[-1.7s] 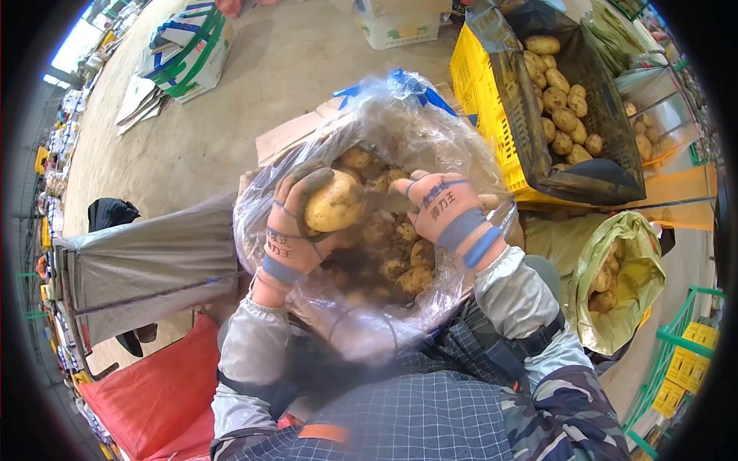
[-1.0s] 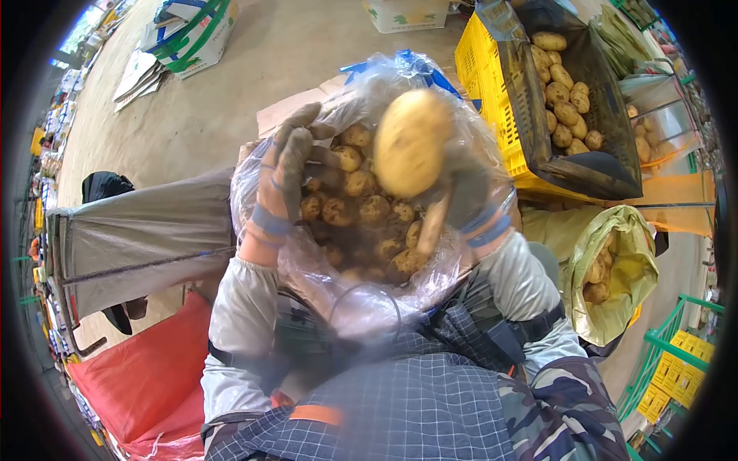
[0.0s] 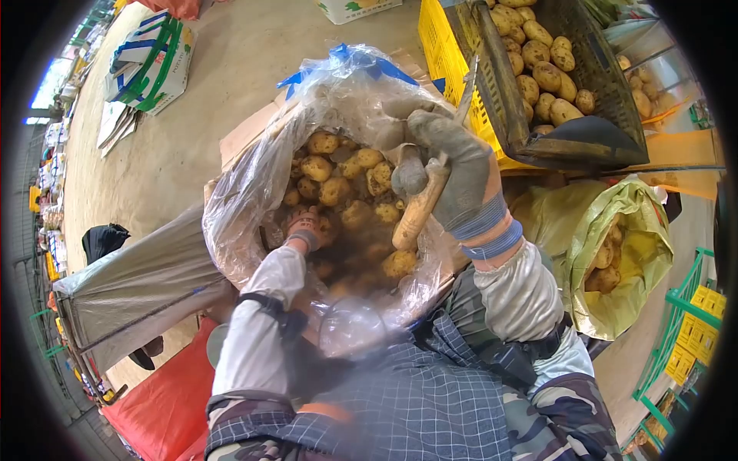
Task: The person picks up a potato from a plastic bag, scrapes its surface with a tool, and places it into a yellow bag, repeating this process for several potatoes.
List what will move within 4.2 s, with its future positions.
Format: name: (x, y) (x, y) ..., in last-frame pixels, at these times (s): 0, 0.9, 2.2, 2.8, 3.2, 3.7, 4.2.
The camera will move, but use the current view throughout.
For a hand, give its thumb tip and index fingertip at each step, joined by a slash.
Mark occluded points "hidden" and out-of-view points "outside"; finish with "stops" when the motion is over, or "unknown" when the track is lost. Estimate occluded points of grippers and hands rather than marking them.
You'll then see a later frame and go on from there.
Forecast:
wooden-handled knife: (438, 169) hidden (423, 178) (361, 215) (331, 293) (432, 241) (452, 232)
round potato: hidden hidden hidden (279, 279) (285, 308) (387, 174) (420, 139)
left hand: (330, 235)/(316, 205) outside (306, 233)/(293, 215) (275, 316)/(270, 243) (260, 324)/(275, 277) (290, 199)/(289, 196) (326, 164)/(315, 162)
right hand: (427, 121)/(396, 120) (348, 198)/(345, 192) (390, 206)/(390, 177) (335, 250)/(333, 227) (316, 334)/(292, 279) (405, 205)/(389, 195) (450, 198)/(418, 188)

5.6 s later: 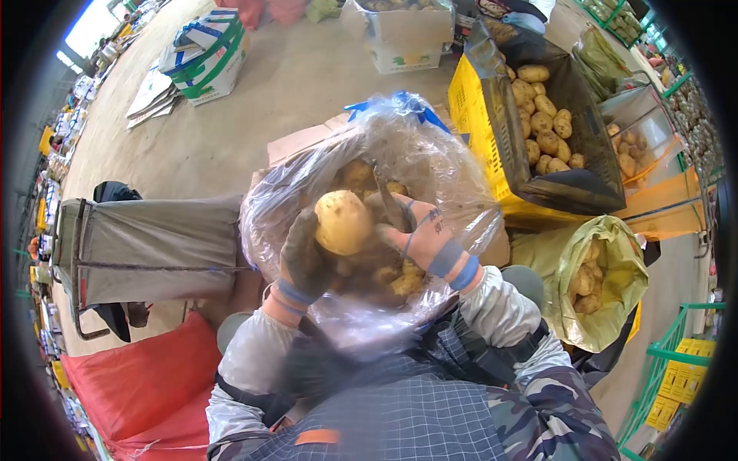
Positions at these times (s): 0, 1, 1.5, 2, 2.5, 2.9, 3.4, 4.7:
wooden-handled knife: (394, 212) (411, 256) (416, 249) (418, 209) (397, 233) (405, 231) (401, 229) (403, 220)
large yellow potato: (343, 222) (383, 226) (379, 227) (374, 227) (367, 225) (380, 233) (376, 231) (370, 220)
left hand: (333, 231)/(340, 212) (366, 216)/(369, 201) (335, 200)/(349, 191) (382, 263)/(377, 205) (375, 253)/(364, 203) (380, 266)/(375, 204) (372, 252)/(370, 207) (340, 213)/(353, 202)
right hand: (385, 226)/(385, 197) (383, 218)/(377, 212) (397, 211)/(375, 212) (402, 224)/(405, 193) (398, 244)/(397, 222) (403, 238)/(402, 215) (411, 229)/(399, 214) (382, 229)/(384, 207)

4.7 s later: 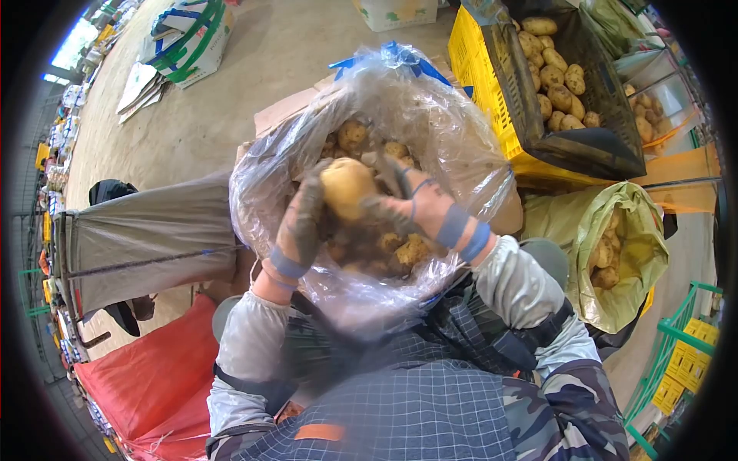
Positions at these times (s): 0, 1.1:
wooden-handled knife: (397, 184) (516, 103)
large yellow potato: (348, 189) (557, 66)
left hand: (319, 182)/(337, 167) (357, 145)/(362, 130)
right hand: (371, 196)/(375, 170) (488, 89)/(471, 88)

